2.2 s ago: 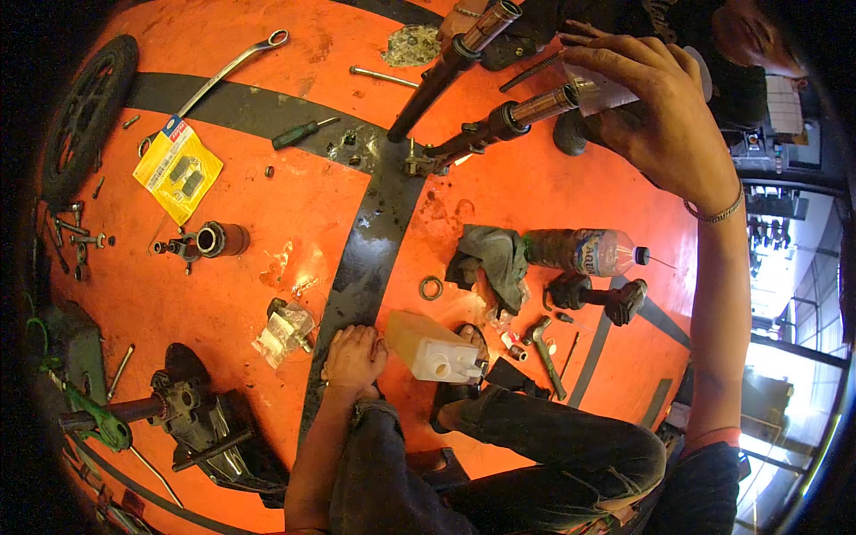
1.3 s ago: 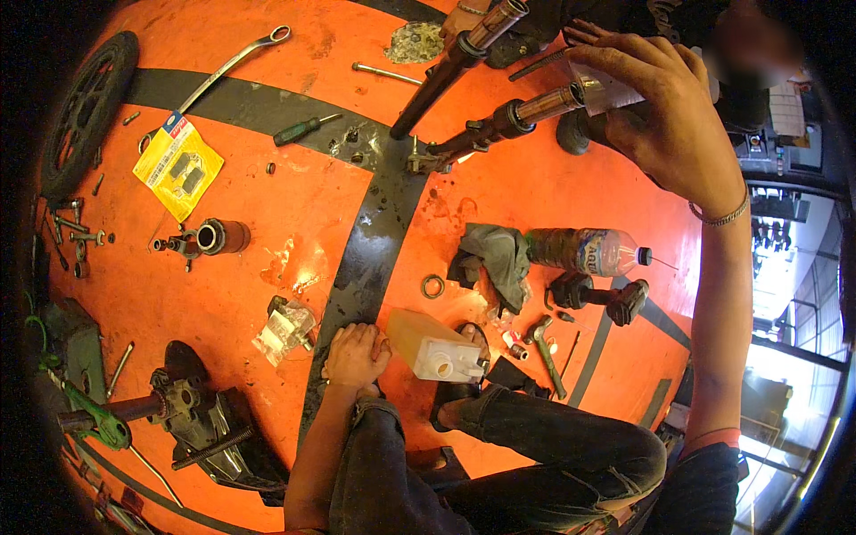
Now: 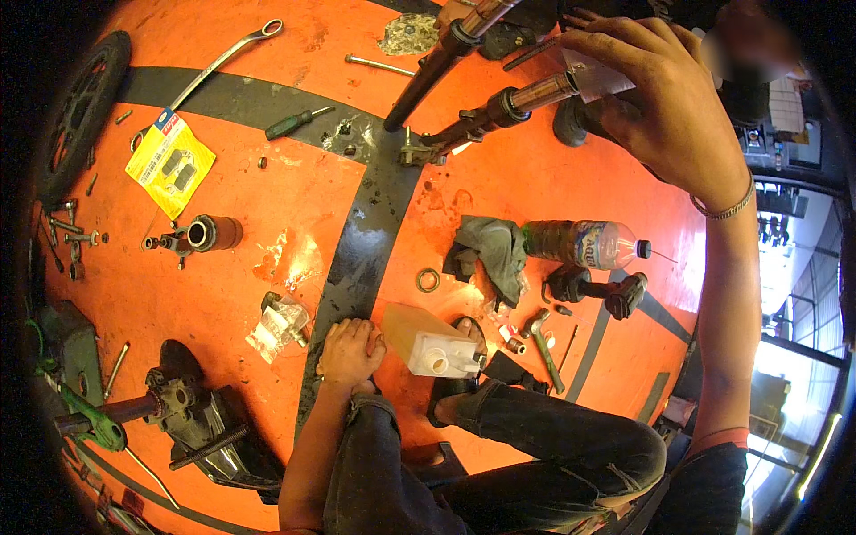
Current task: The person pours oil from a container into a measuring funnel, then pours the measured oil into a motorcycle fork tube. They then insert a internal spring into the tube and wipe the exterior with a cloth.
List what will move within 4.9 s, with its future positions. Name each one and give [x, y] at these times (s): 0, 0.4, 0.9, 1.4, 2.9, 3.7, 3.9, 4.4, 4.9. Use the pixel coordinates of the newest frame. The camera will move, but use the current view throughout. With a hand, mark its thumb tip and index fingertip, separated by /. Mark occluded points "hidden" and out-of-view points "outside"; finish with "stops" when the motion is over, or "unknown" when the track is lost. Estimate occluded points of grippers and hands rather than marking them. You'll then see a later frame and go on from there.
clear plastic measuring cup: [609, 70] [605, 72] [602, 72] [603, 73] [453, 220] stops
motorcycle fork tube: [492, 114] [492, 114] [492, 114] [509, 105] [516, 112] [547, 120] [543, 121] [547, 106] [535, 101]
left hand: [378, 341]/[367, 330] [377, 340]/[367, 330] [377, 327]/[370, 319] [526, 134]/[504, 87] [509, 141]/[494, 107] [508, 150]/[508, 130] [503, 147]/[507, 121] [519, 123]/[505, 101] [534, 118]/[513, 96]
right hand: [612, 105]/[567, 33] [602, 115]/[570, 41] [621, 97]/[575, 41] [617, 93]/[570, 38] [498, 138]/[544, 116] [592, 71]/[582, 114] [582, 38]/[585, 103] outside [579, 33]/[570, 25]

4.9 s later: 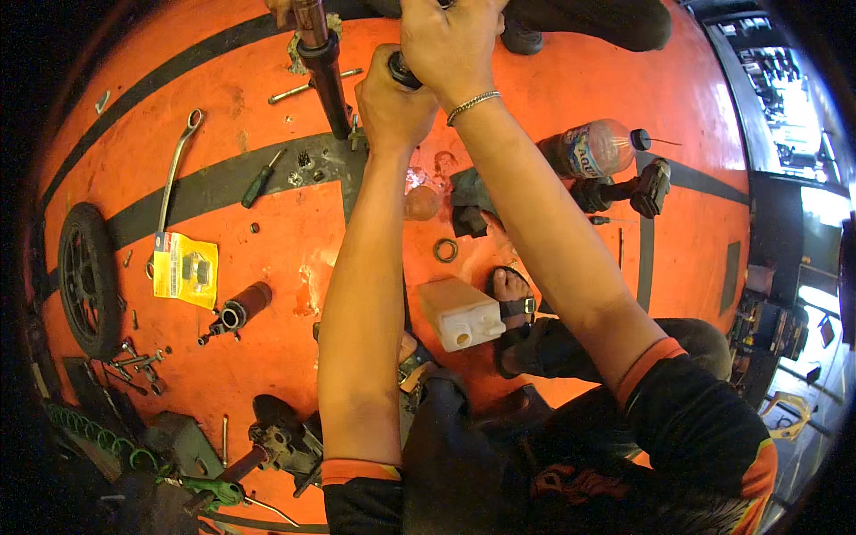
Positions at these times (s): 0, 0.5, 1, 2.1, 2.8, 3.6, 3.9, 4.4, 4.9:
motorcycle fork tube: [405, 70] [409, 86] [412, 103] hidden [407, 109] [397, 93] [411, 59] [397, 62] [396, 93]
left hand: [445, 66]/[412, 58] [473, 59]/[445, 40] [437, 94]/[427, 72] [424, 61]/[399, 47] [442, 110]/[424, 88] [445, 90]/[409, 84] [427, 80]/[398, 74] [428, 87]/[399, 67] [441, 97]/[422, 79]
right hand: outside outside/[424, 18] [400, 5]/[416, 39] outside/[382, 25] [363, 83]/[374, 105] outside [380, 10]/[380, 15] [355, 33]/[361, 56] [370, 41]/[368, 72]

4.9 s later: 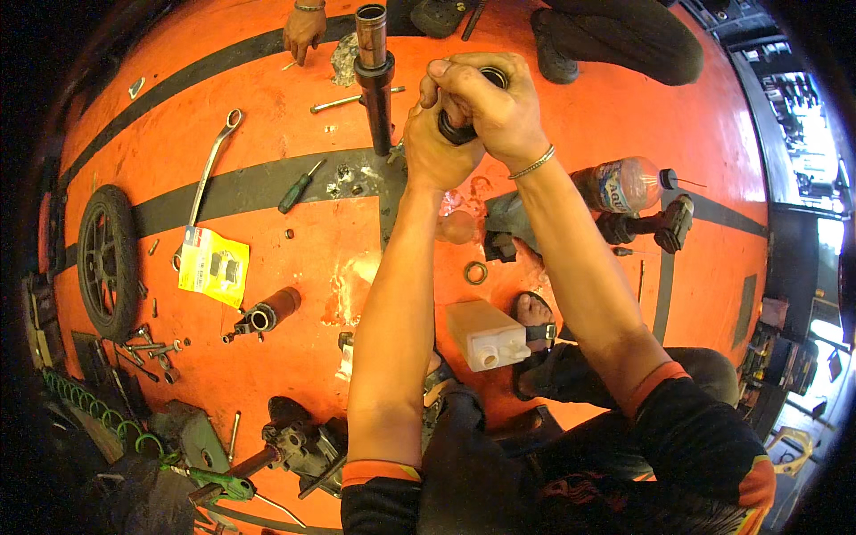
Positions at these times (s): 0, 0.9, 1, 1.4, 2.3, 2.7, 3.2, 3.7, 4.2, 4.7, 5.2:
motorcycle fork tube: [457, 126] [459, 128] [457, 128] [455, 125] [446, 126] [446, 96] [498, 85] [526, 58] [527, 87] [518, 92] [505, 95]
grey cloth rag: [507, 225] [507, 225] [507, 225] [507, 225] [507, 225] [527, 220] [532, 204] [552, 38] [626, 40] [599, 93] [634, 39]
left hand: [486, 125]/[468, 106] [481, 138]/[462, 121] [477, 139]/[458, 123] [471, 141]/[459, 112] [468, 132]/[450, 125] [478, 96]/[452, 92] [520, 95]/[501, 82] [530, 91]/[517, 70] [539, 110]/[522, 82] [546, 109]/[526, 88] [529, 103]/[513, 80]
right hand: [430, 68]/[425, 98] [470, 6]/[474, 62] [459, 8]/[469, 67] [440, 11]/[428, 51] [512, 125]/[568, 68] [502, 242]/[522, 207] [544, 209]/[553, 198] [514, 41]/[539, 25] outside/[534, 3] [548, 156]/[534, 134] [554, 29]/[591, 12]

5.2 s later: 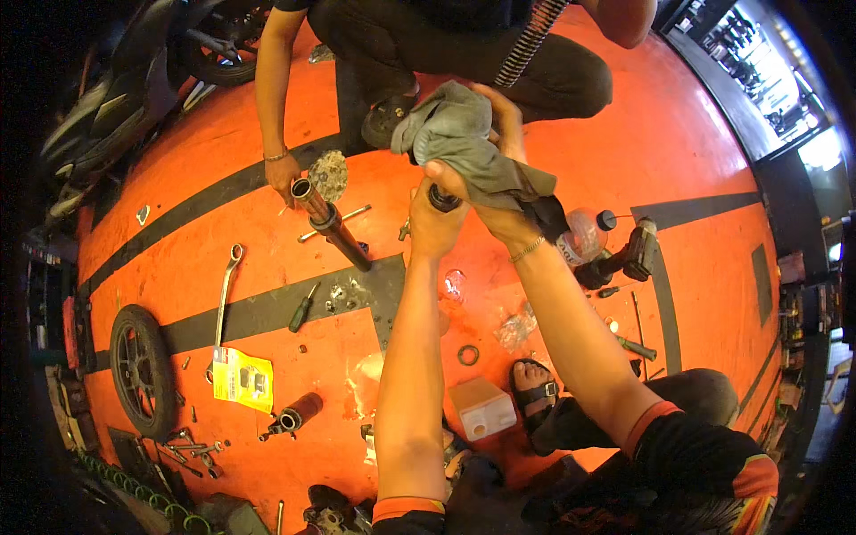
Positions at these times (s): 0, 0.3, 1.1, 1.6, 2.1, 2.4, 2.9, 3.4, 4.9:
motorcycle fork tube: [444, 197] [444, 194] [442, 187] [438, 190] [432, 200] [434, 188] [435, 192] [432, 189] [468, 141]
grey cloth rag: [471, 150] [467, 154] [565, 195] [507, 314] [496, 333] [507, 321] [500, 320] [490, 331] [490, 332]
left hand: [466, 197]/[448, 180] [449, 192]/[445, 170] [463, 194]/[449, 186] [456, 195]/[442, 188] [450, 201]/[436, 197] [453, 191]/[438, 185] [456, 196]/[442, 190] [457, 199]/[439, 192] [355, 213]/[328, 215]
right hand: [428, 156]/[463, 114] [424, 158]/[465, 131] [551, 192]/[520, 191] [485, 322]/[498, 300] [485, 351]/[500, 320] [493, 327]/[514, 303] [476, 341]/[510, 294] [486, 329]/[498, 306] [490, 329]/[490, 311]

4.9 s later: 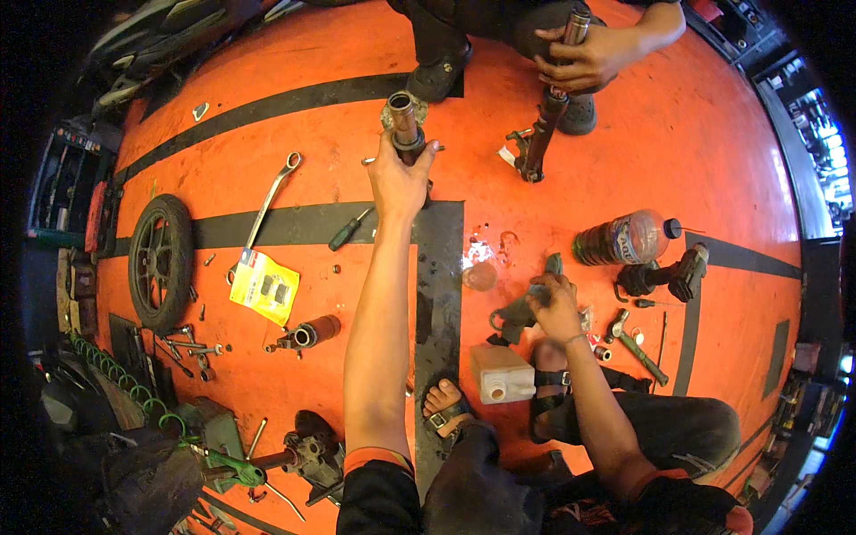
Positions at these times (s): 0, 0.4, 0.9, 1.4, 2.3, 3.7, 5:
clear plastic measuring cup: [480, 276] [480, 276] [482, 269] [536, 382] [460, 374] [486, 335] [501, 324]
motorcycle fork tube: [408, 144] [396, 269] [431, 329] [436, 349] [413, 375] [400, 382] [407, 375]
grey cloth rag: [531, 302] [532, 304] [541, 326] stops
plastic oil container: [502, 374] [502, 374] [502, 374] [502, 374] [502, 374] [534, 381] [555, 490]
left hand: [440, 143]/[410, 139] [426, 262]/[406, 251] [452, 325]/[427, 306] [463, 335]/[435, 312] [497, 353]/[426, 326] [467, 355]/[449, 325] [473, 349]/[450, 321]
right hand: [530, 300]/[535, 282] [521, 303]/[527, 284] [478, 286]/[484, 249] [520, 402]/[569, 260] [428, 448]/[469, 280] [536, 387]/[560, 356] [600, 475]/[686, 382]

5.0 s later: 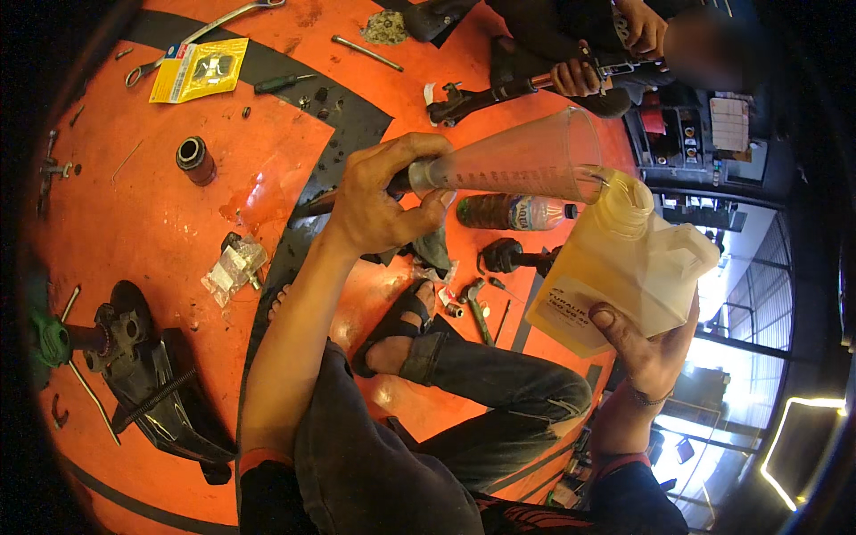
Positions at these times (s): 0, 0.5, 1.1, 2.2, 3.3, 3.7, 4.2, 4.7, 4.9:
clear plastic measuring cup: [519, 159] [524, 159] [530, 163] stops
plastic oil container: [618, 272] [615, 275] [622, 277] [626, 276] [626, 274] [615, 277] [591, 278] [613, 271] [623, 269]
left hand: [442, 195]/[445, 151] [452, 194]/[452, 154] [454, 195]/[456, 158] stops
right hand: [593, 315]/[650, 239] [604, 314]/[665, 232] [611, 316]/[674, 233] [625, 312]/[677, 232] [631, 316]/[685, 229] [623, 318]/[670, 238] [608, 318]/[647, 250] [631, 316]/[666, 243] [640, 314]/[675, 238]

